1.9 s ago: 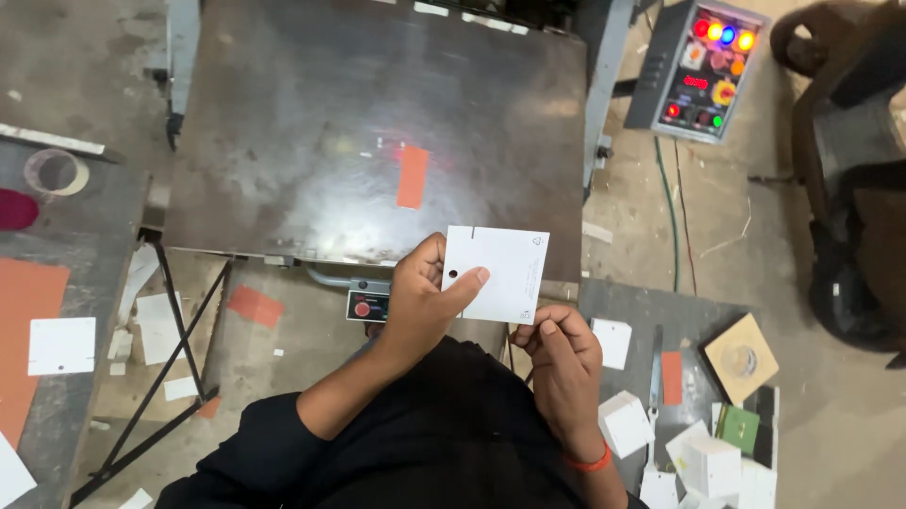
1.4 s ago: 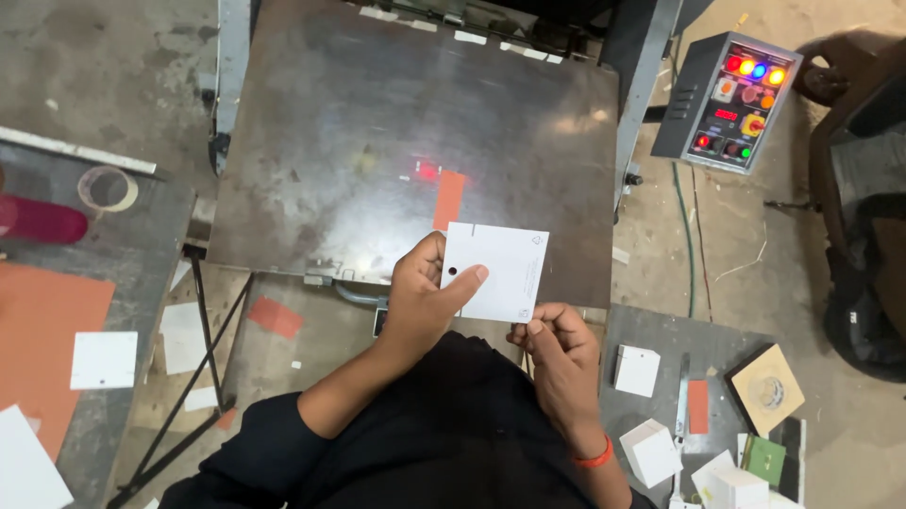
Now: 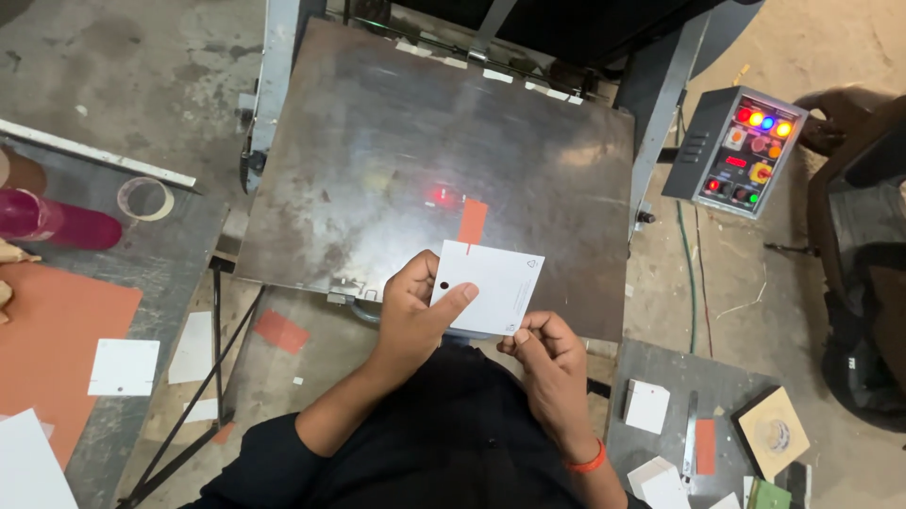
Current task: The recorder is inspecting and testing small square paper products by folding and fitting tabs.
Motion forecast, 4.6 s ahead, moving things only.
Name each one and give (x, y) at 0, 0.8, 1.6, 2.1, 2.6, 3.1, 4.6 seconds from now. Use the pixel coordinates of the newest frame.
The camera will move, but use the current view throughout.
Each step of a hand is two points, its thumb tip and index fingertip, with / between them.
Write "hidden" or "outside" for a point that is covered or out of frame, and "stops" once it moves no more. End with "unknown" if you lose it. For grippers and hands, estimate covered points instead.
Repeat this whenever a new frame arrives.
white square paper card with hole: (487, 288) (495, 288) (492, 291) (467, 239) (455, 197) (453, 195) (447, 197)
left hand: (470, 286)/(460, 283) (479, 282)/(469, 284) (479, 293)/(473, 287) (415, 218)/(410, 202) (434, 213)/(430, 192) (429, 217)/(431, 196) (424, 222)/(420, 192)
right hand: (522, 331)/(515, 329) (533, 329)/(524, 328) (519, 315)/(518, 315) (486, 256)/(487, 260) (472, 211)/(471, 213) (467, 208)/(471, 200) (472, 209)/(470, 194)

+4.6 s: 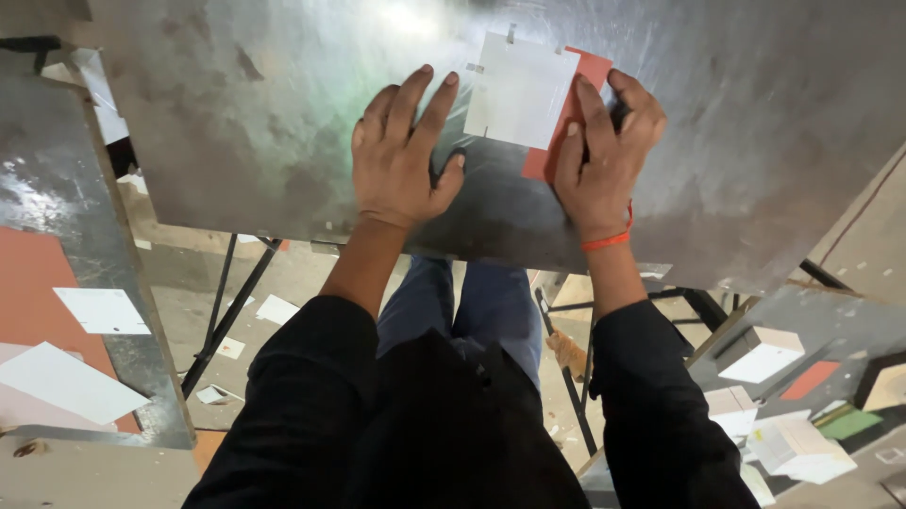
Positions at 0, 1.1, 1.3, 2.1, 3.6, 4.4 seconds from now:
white square paper card with hole: (521, 91) (521, 91) (521, 91) (521, 91) (526, 89) (537, 111)
left hand: (458, 154)/(452, 83) (463, 159)/(439, 86) (459, 160)/(435, 86) (458, 155)/(438, 83) (515, 145)/(526, 110) (544, 105)/(536, 77)
right hand: (580, 122)/(585, 83) (588, 134)/(571, 90) (590, 131)/(579, 83) (585, 146)/(578, 89) (569, 144)/(565, 83) (567, 147)/(564, 98)

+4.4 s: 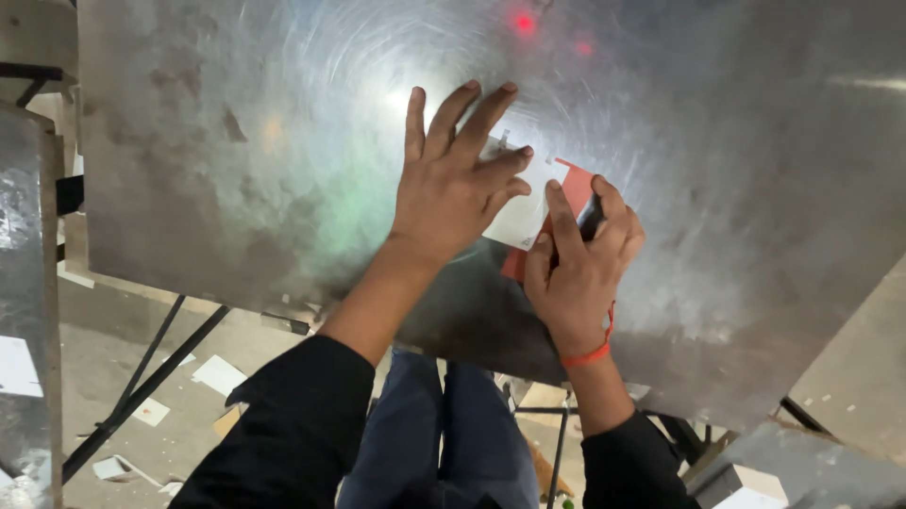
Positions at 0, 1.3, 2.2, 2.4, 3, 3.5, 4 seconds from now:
white square paper card with hole: (521, 198) (537, 211) (548, 208) (550, 210) (556, 207) stops
tiny white guide tab: (551, 157) (550, 177) (578, 177) (579, 179) (568, 176) (565, 180) (560, 182)
left hand: (528, 193)/(523, 164) (534, 197)/(538, 171) (541, 200)/(541, 175) (545, 199)/(545, 174) (548, 198)/(552, 171) (548, 193)/(545, 172) (547, 179)/(546, 165)
right hand: (547, 238)/(549, 190) (582, 173)/(584, 178) (619, 162)/(624, 165) (611, 165)/(623, 162) (597, 158)/(607, 162) (599, 165)/(600, 166) (601, 168)/(603, 167)

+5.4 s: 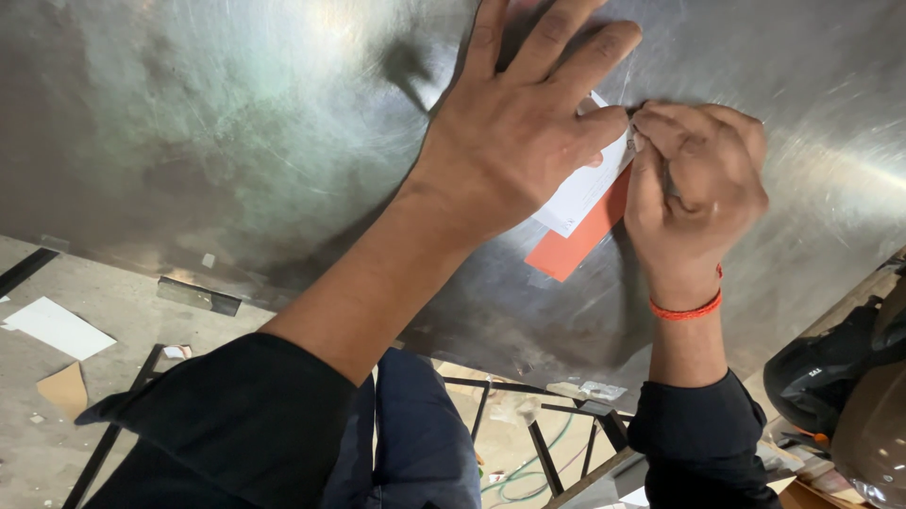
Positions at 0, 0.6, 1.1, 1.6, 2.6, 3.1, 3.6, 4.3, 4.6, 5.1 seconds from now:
white square paper card with hole: (583, 181) (586, 180) (586, 181) (583, 172) (532, 150) (505, 162) (415, 237) outside outside outside
left hand: (592, 152)/(576, 134) (592, 160)/(577, 140) (588, 164)/(595, 138) (582, 215)/(623, 114) (552, 178)/(573, 69) (545, 201)/(554, 52) (354, 469)/(384, 318) unknown
right hand: (648, 131)/(640, 129) (678, 146)/(663, 130) (668, 111)/(691, 119) (649, 116)/(674, 122) (603, 73)/(643, 61) (589, 64)/(618, 76) (589, 374)/(597, 352) (553, 471)/(555, 463) outside outside

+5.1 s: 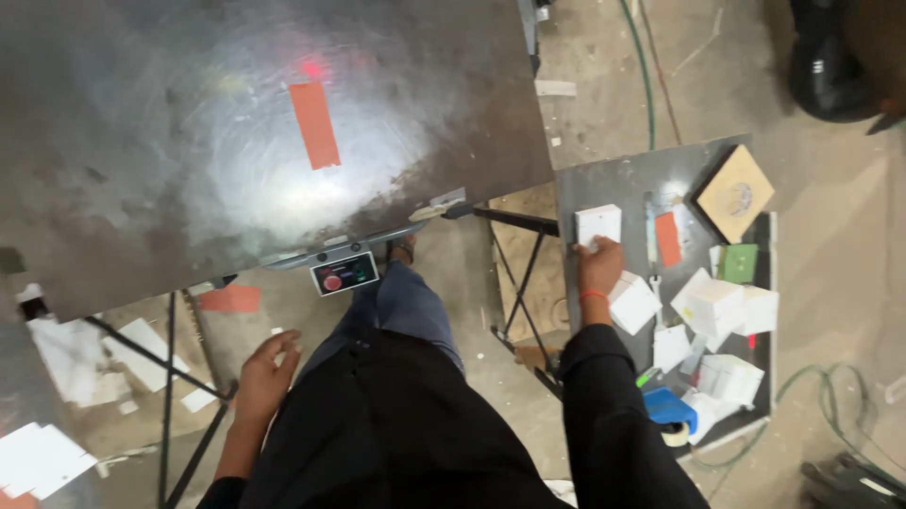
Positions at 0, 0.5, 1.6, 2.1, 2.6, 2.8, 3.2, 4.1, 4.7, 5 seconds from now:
white square paper card with hole: (599, 226) (454, 231) (238, 181) (240, 185) (243, 187) (243, 188) (240, 182) (288, 209) (305, 125) (302, 123)
left hand: (295, 348)/(292, 331) (335, 291)/(364, 289) (199, 181)/(202, 192) (205, 185)/(205, 193) (209, 187)/(208, 196) (211, 187)/(209, 197) (206, 182)/(203, 189) (250, 212)/(255, 218) (272, 151)/(240, 121) (271, 154)/(248, 128)
right hand: (575, 245)/(596, 240) (483, 271)/(467, 246) (314, 133)/(290, 107) (315, 132)/(292, 102) (308, 137)/(291, 98) (311, 136)/(299, 100) (296, 91)/(309, 87) (317, 217)/(313, 216) (322, 133)/(323, 134) (319, 132)/(323, 130)

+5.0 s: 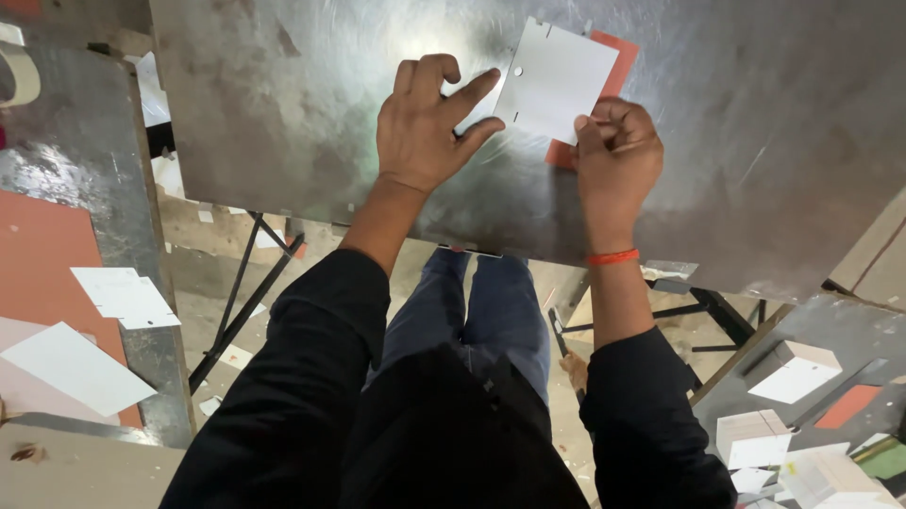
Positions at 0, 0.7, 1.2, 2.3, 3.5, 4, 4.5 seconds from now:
white square paper card with hole: (558, 81) (546, 77) (546, 78) (553, 76) (543, 76) (511, 112) (519, 104)
left hand: (499, 128)/(493, 75) (491, 124)/(492, 85) (490, 122)/(494, 84) (573, 177)/(560, 94) (552, 169)/(552, 104) (500, 329)/(499, 324) (462, 290)/(472, 268)
right hand: (582, 118)/(589, 117) (572, 115)/(590, 81) (569, 116)/(588, 78) (601, 74)/(605, 60) (609, 113)/(586, 90) (510, 176)/(514, 141) (499, 176)/(521, 134)

